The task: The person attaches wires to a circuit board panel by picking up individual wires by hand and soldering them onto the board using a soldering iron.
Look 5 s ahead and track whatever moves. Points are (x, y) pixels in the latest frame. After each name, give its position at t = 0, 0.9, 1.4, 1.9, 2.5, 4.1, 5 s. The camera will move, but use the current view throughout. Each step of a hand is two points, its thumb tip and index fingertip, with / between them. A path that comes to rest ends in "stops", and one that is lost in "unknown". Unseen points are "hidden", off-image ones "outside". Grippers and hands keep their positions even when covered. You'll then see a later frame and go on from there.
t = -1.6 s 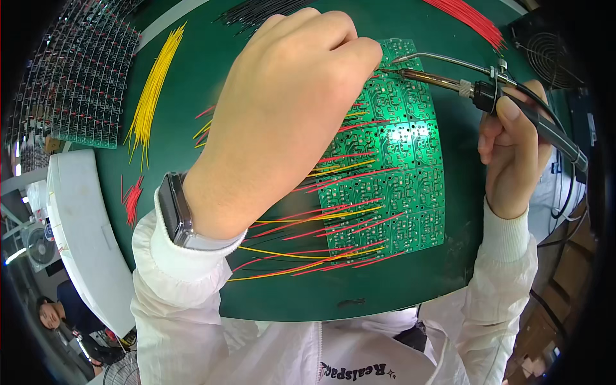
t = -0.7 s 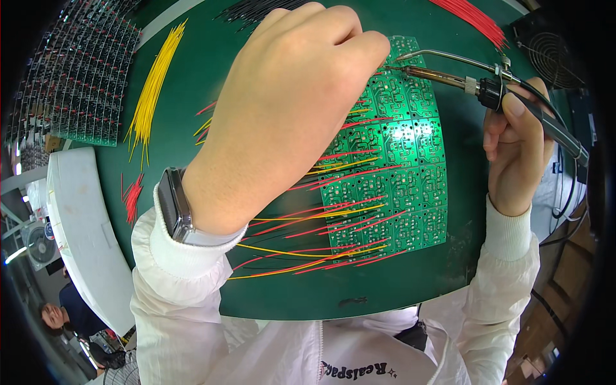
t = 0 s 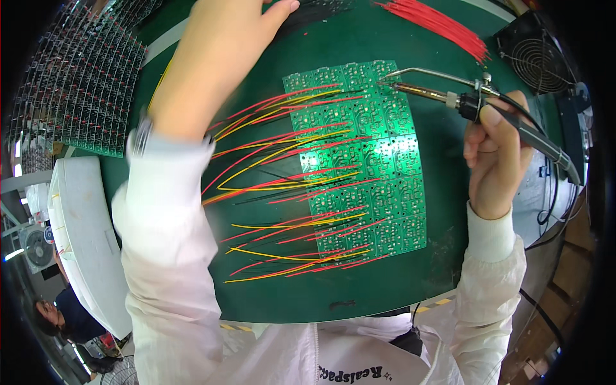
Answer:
soldering iron: (470, 105) (469, 105) (472, 107) (469, 106) (484, 137) (471, 146) (471, 143)
left hand: (305, 7)/outside (304, 4)/outside (307, 0)/outside outside (356, 128)/(363, 120) (350, 131)/(360, 124) (350, 131)/(360, 124)
right hand: (489, 109)/(490, 110) (484, 108)/(490, 113) (487, 109)/(492, 115) (486, 109)/(492, 115) (501, 143)/(503, 142) (490, 151)/(488, 139) (488, 147)/(487, 137)

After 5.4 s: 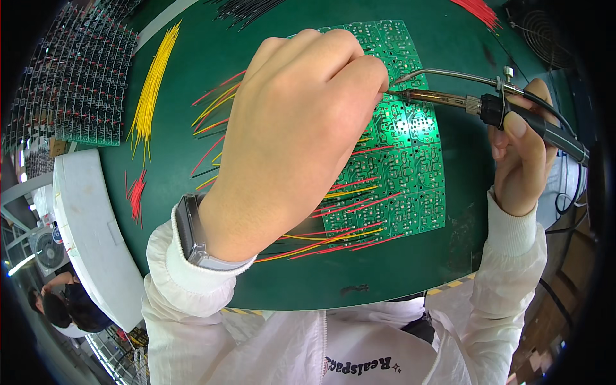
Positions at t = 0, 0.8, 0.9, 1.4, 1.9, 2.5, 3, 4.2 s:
soldering iron: (493, 109) (511, 109) (503, 108) (503, 106) (503, 102) (508, 128) (503, 159) (503, 160)
black wire: (389, 92) (304, 104) stops
black wire: hidden hidden hidden hidden outside (394, 119) (397, 137) hidden
left hand: (355, 96)/(365, 86) (349, 47)/(345, 26) outside outside outside (366, 126)/(382, 112) (362, 148)/(375, 138) unknown
right hand: (511, 114)/(507, 103) (532, 118)/(527, 108) (527, 115)/(526, 107) (523, 113)/(528, 109) (521, 111)/(527, 107) (528, 137)/(530, 127) (526, 172)/(529, 153) (521, 175)/(524, 151)

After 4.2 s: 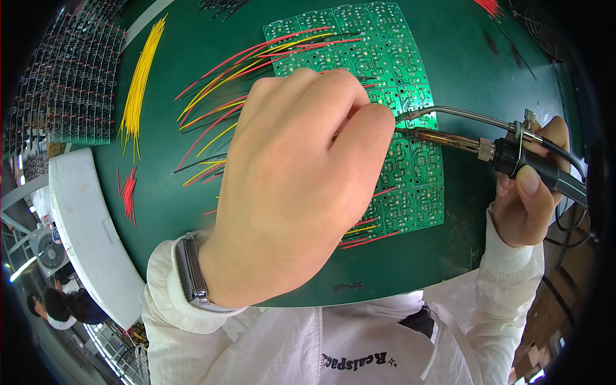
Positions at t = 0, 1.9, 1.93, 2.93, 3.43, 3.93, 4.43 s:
soldering iron: (506, 156) (526, 134) (526, 131) (527, 178) (516, 205) (512, 204) (510, 201)
right hand: (526, 174)/(529, 147) (549, 156)/(537, 129) (548, 153)/(538, 129) (551, 197)/(546, 178) (536, 221)/(538, 191) (531, 223)/(536, 189) (528, 221)/(533, 188)

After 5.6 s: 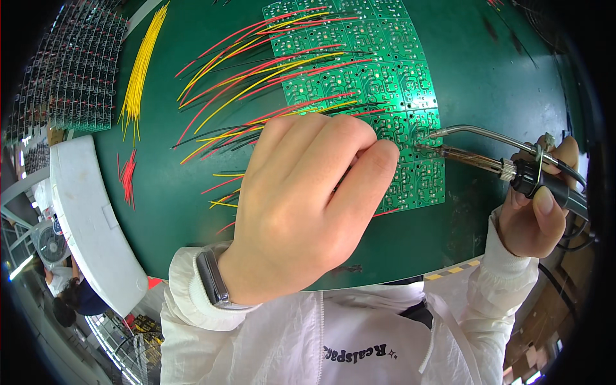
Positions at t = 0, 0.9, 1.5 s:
soldering iron: (526, 177) (511, 161) (512, 156)
black wire: (401, 148) (309, 163) (309, 163)
left hand: (360, 166)/(377, 154) outside outside
right hand: (545, 191)/(544, 159) (530, 176)/(532, 158) (532, 170)/(536, 157)

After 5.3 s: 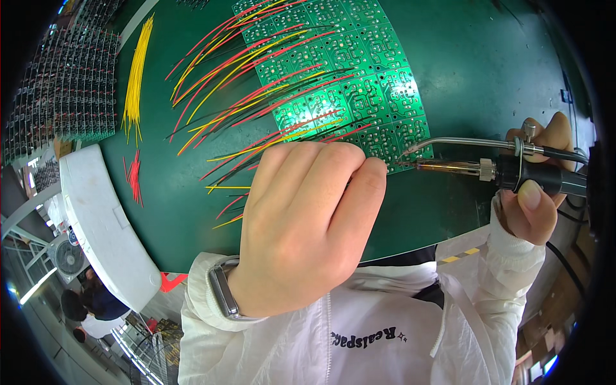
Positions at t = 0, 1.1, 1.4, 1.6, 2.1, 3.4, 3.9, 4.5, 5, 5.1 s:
soldering iron: (508, 172) (532, 140) (531, 139) (524, 141) (525, 144) (484, 4) (460, 3) (451, 3) (447, 2) (445, 2)
left hand: (360, 182)/(372, 168) (339, 148)/(357, 120) unknown
right hand: (524, 196)/(531, 151) (553, 150)/(553, 149) (551, 149)/(551, 147) (544, 155)/(546, 150) (543, 154)/(544, 145) (508, 13)/(514, 18) (478, 6)/(495, 15) (469, 3)/(485, 13) (463, 0)/(482, 14) (460, 0)/(481, 13)

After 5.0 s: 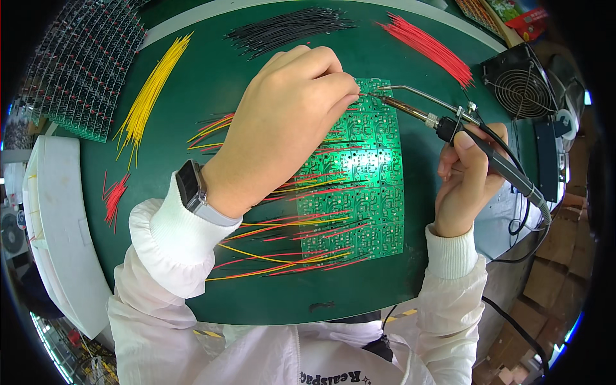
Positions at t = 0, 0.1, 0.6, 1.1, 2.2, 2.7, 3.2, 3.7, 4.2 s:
soldering iron: (447, 128) (445, 128) (442, 127) (442, 128) (459, 128) (455, 133) (454, 132) (460, 138) (459, 173)
red wire: (363, 94) (362, 94) (361, 94) (361, 94) (294, 97) stops
red wire: hidden hidden hidden hidden hidden hidden hidden (387, 44) (363, 130)
left hand: (346, 99)/(347, 92) (346, 99)/(347, 91) (344, 98)/(344, 89) (345, 98)/(345, 89) (419, 21)/(418, 19) (454, 58)/(454, 56) (469, 41)/(471, 35) (376, 49)/(374, 43) (343, 133)/(342, 124)
right hand: (460, 131)/(469, 139) (458, 130)/(468, 138) (457, 130)/(467, 138) (456, 130)/(466, 141) (476, 133)/(484, 142) (470, 138)/(480, 145) (468, 140)/(478, 144) (477, 144)/(485, 150) (472, 178)/(480, 186)

